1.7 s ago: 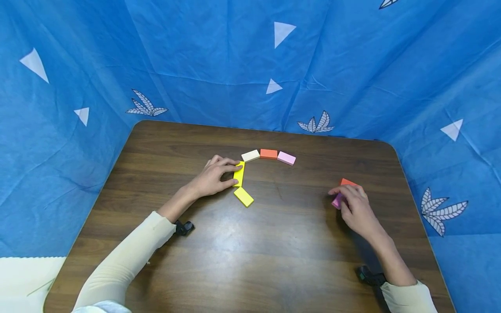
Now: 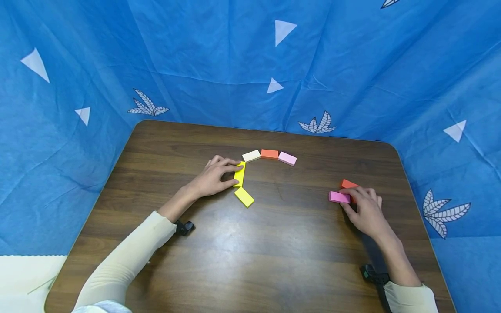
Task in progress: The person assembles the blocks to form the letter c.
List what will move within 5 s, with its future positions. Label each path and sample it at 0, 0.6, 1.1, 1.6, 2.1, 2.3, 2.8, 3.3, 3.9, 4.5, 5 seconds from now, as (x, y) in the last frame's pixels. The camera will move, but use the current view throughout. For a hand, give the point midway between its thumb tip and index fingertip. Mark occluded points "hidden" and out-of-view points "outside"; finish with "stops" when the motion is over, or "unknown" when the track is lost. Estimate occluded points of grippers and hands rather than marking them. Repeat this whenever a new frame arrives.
pink rectangular block: (339, 197) (335, 195) (327, 194) (320, 195) (312, 196) (308, 196) (300, 198) (291, 199) (282, 203) (274, 205) (267, 207)
right hand: (343, 200) (338, 198) (330, 198) (322, 198) (315, 198) (311, 198) (302, 201) (292, 203) (284, 206) (276, 208) (269, 210)

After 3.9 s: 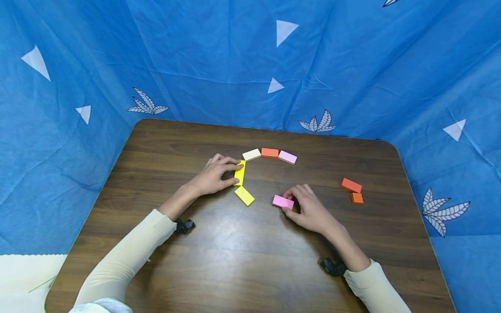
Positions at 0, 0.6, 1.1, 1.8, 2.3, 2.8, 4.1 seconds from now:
pink rectangular block: (283, 202) (274, 204) (268, 206) (262, 208) stops
right hand: (284, 205) (276, 207) (270, 209) (263, 211) (263, 210) (262, 210) (323, 189)

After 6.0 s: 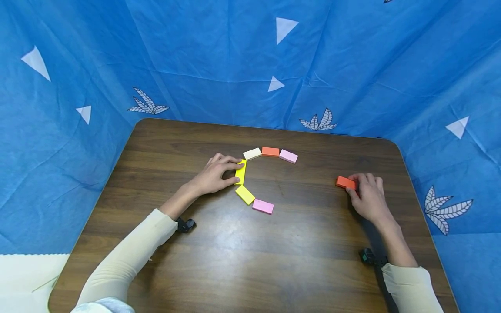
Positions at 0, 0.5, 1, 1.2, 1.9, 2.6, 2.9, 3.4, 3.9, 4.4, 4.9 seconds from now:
red-orange rectangular block: (347, 183) (336, 184) (329, 186) (327, 187) (317, 190) (308, 195) (304, 197) (298, 199) (291, 204) (287, 207) (285, 207)
right hand: (352, 185) (341, 186) (333, 188) (330, 188) (319, 192) (310, 196) (307, 199) (300, 201) (293, 206) (288, 209) (286, 210)

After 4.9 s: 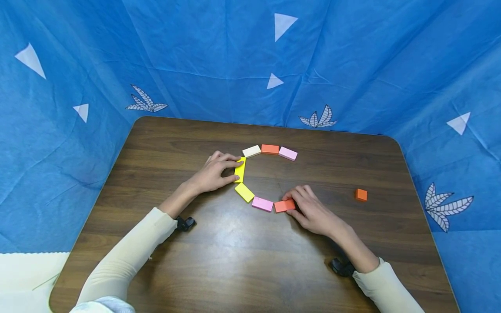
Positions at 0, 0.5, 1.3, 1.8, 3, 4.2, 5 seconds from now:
small orange square block: (361, 194) (361, 194) (361, 194) (361, 194) (360, 195) (344, 190) (327, 190)
right hand: (285, 208) (285, 208) (296, 204) (330, 196) (362, 197) (345, 192) (329, 191)

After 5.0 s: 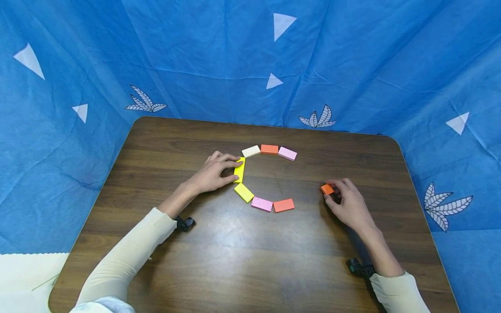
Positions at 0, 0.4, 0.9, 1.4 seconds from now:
small orange square block: (326, 190) (320, 191) (311, 194) (304, 197)
right hand: (328, 191) (321, 192) (311, 196) (303, 199)

